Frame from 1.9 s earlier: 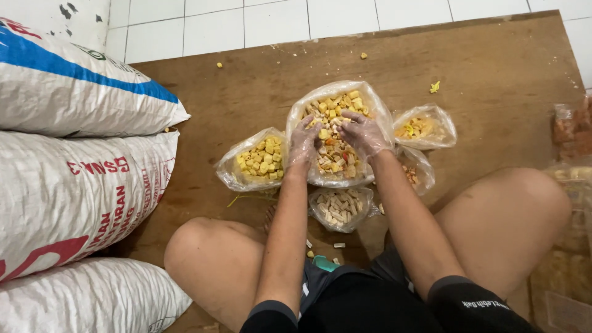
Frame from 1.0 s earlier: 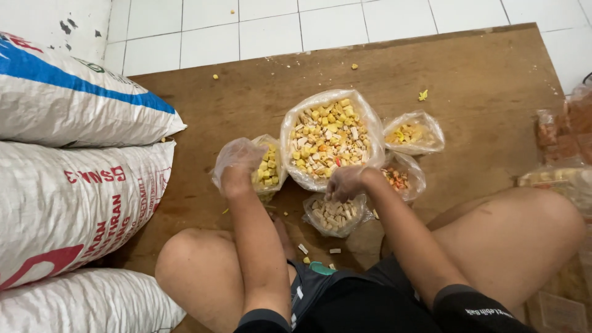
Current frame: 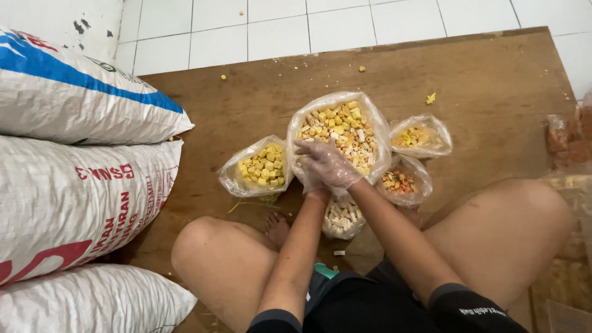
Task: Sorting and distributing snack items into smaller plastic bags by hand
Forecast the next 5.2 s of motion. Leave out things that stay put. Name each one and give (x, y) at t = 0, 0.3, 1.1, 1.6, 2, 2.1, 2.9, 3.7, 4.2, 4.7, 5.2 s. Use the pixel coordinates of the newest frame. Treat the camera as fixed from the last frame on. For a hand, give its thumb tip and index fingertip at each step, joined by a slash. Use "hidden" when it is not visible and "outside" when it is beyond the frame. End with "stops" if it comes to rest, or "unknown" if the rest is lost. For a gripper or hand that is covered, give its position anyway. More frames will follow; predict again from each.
left hand: (313, 153)/(300, 142) (342, 158)/(326, 140) (334, 156)/(319, 148) (325, 157)/(321, 146) (331, 131)/(326, 116) (333, 125)/(323, 111) (320, 138)/(316, 131) (311, 154)/(317, 151) (316, 151)/(315, 146) (317, 154)/(316, 156) (338, 159)/(330, 155)
right hand: (304, 161)/(299, 146) (342, 177)/(341, 159) (349, 155)/(350, 149) (345, 142)/(351, 143) (353, 127)/(358, 114) (353, 121)/(363, 117) (355, 116)/(357, 115) (342, 200)/(343, 200) (350, 153)/(356, 141) (348, 159)/(354, 140) (348, 154)/(356, 139)

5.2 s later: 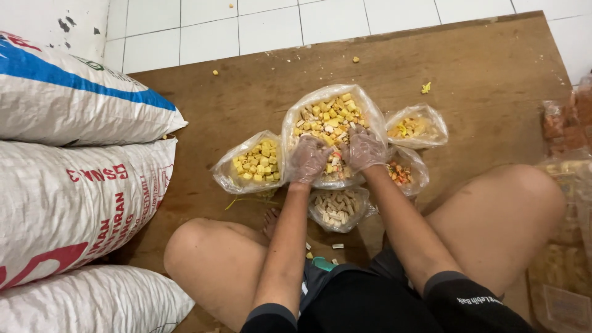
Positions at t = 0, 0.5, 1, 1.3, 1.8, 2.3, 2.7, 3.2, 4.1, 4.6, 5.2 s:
white snack stick: hidden hidden hidden hidden hidden hidden (320, 136) (333, 197) hidden hidden hidden
left hand: (333, 152)/(324, 149) (332, 145)/(327, 147) (336, 168)/(332, 173) (322, 185)/(315, 186) (312, 149)/(306, 142) (318, 146)/(313, 144) (324, 143)/(320, 133) (329, 192)/(332, 194) (331, 162)/(331, 166) (336, 171)/(334, 175) (333, 175)/(328, 181)
right hand: (342, 146)/(350, 131) (350, 133)/(353, 130) (351, 124)/(353, 124) (338, 157)/(337, 152) (343, 160)/(346, 162) (356, 154)/(357, 153) (361, 149)/(358, 147) (356, 145)/(355, 143) (354, 195)/(352, 194) (346, 142)/(343, 133) (346, 148)/(345, 142)

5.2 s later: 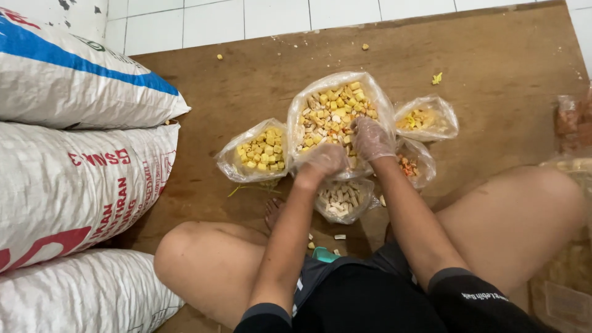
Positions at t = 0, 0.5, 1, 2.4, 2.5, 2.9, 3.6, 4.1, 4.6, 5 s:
white snack stick: hidden hidden hidden hidden hidden hidden hidden (347, 121) (339, 152) hidden
left hand: (339, 166)/(333, 172) (305, 130)/(305, 138) (344, 158)/(339, 166) (324, 134)/(325, 134) (324, 134)/(325, 134) (322, 141)/(325, 139) (325, 131)/(326, 121) (340, 145)/(346, 142) (334, 155)/(330, 162) (325, 132)/(325, 125)
right hand: (352, 139)/(352, 132) (346, 154)/(350, 150) (340, 156)/(346, 153) (339, 179)/(341, 174) (338, 170)/(342, 165) (353, 142)/(355, 128) (346, 136)/(347, 127) (349, 123)/(353, 119) (344, 160)/(342, 156) (346, 149)/(349, 143)

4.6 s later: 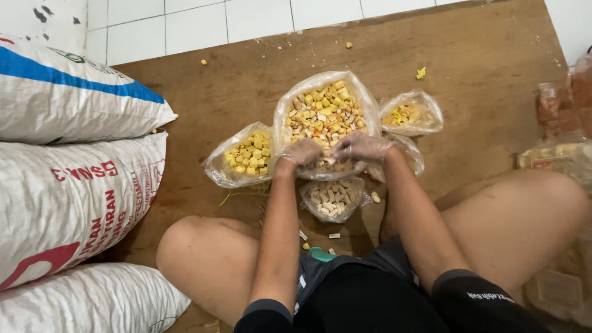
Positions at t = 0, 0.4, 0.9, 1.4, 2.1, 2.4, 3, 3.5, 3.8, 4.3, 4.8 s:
white snack stick: hidden hidden hidden hidden (347, 127) (343, 171) hidden hidden hidden hidden hidden
left hand: (324, 156)/(321, 163) (314, 134)/(314, 126) (309, 139)/(314, 137) (315, 139)/(319, 139) (330, 132)/(332, 129) (331, 145)/(334, 147) (332, 149)/(330, 150) (339, 162)/(337, 160) (336, 187)/(328, 189) (315, 135)/(311, 133) (316, 137)/(317, 136)
right hand: (333, 161)/(332, 157) (336, 150)/(339, 143) (354, 146)/(359, 145) (351, 141)/(350, 140) (347, 127)/(347, 119) (343, 173)/(343, 167) (340, 132)/(344, 124) (324, 130)/(326, 121) (326, 136)/(331, 122) (332, 130)/(333, 123) (332, 142)/(335, 126)

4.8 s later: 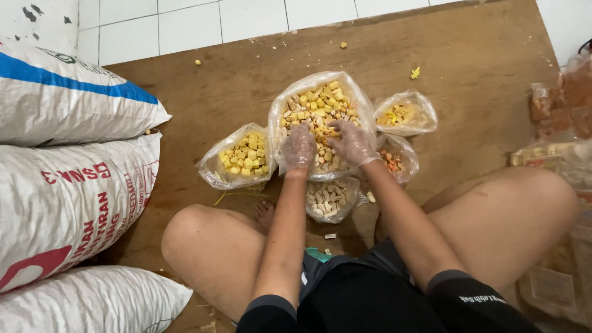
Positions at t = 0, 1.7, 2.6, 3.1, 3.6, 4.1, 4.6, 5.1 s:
left hand: (309, 138)/(311, 136) (303, 144)/(306, 143) (304, 132)/(301, 122) (325, 128)/(318, 122) (319, 119)/(317, 118) (317, 136)/(313, 131) (320, 139)/(318, 131) (324, 138)/(327, 135)
right hand: (325, 143)/(328, 127) (337, 118)/(342, 109) (291, 137)/(287, 120) (309, 128)/(314, 119) (389, 102)/(393, 88) (375, 103)/(379, 95) (332, 144)/(334, 139) (350, 117)/(348, 116)

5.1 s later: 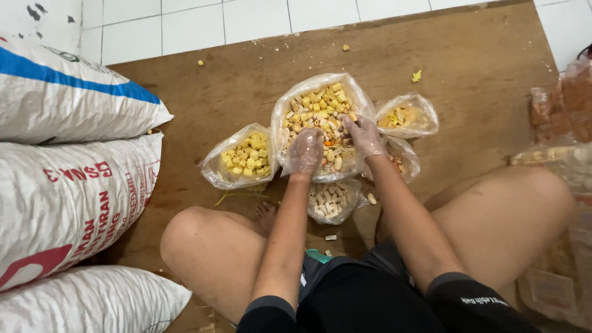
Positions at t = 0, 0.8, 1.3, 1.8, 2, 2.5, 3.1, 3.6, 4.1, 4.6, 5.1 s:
left hand: (323, 139)/(326, 137) (313, 133)/(314, 133) (308, 131)/(310, 126) (313, 130)/(317, 122) (313, 134)/(316, 127) (351, 135)/(349, 130) (315, 140)/(306, 137) (322, 130)/(310, 122) (320, 118)/(303, 101) (309, 118)/(312, 118) (304, 135)/(305, 137)
right hand: (348, 119)/(347, 118) (335, 123)/(336, 136) (274, 142)/(271, 139) (306, 136)/(298, 136) (312, 154)/(311, 155) (354, 132)/(353, 122) (363, 116)/(363, 106) (332, 126)/(340, 110) (320, 116)/(322, 104) (300, 109)/(299, 107) (298, 118)/(292, 109)

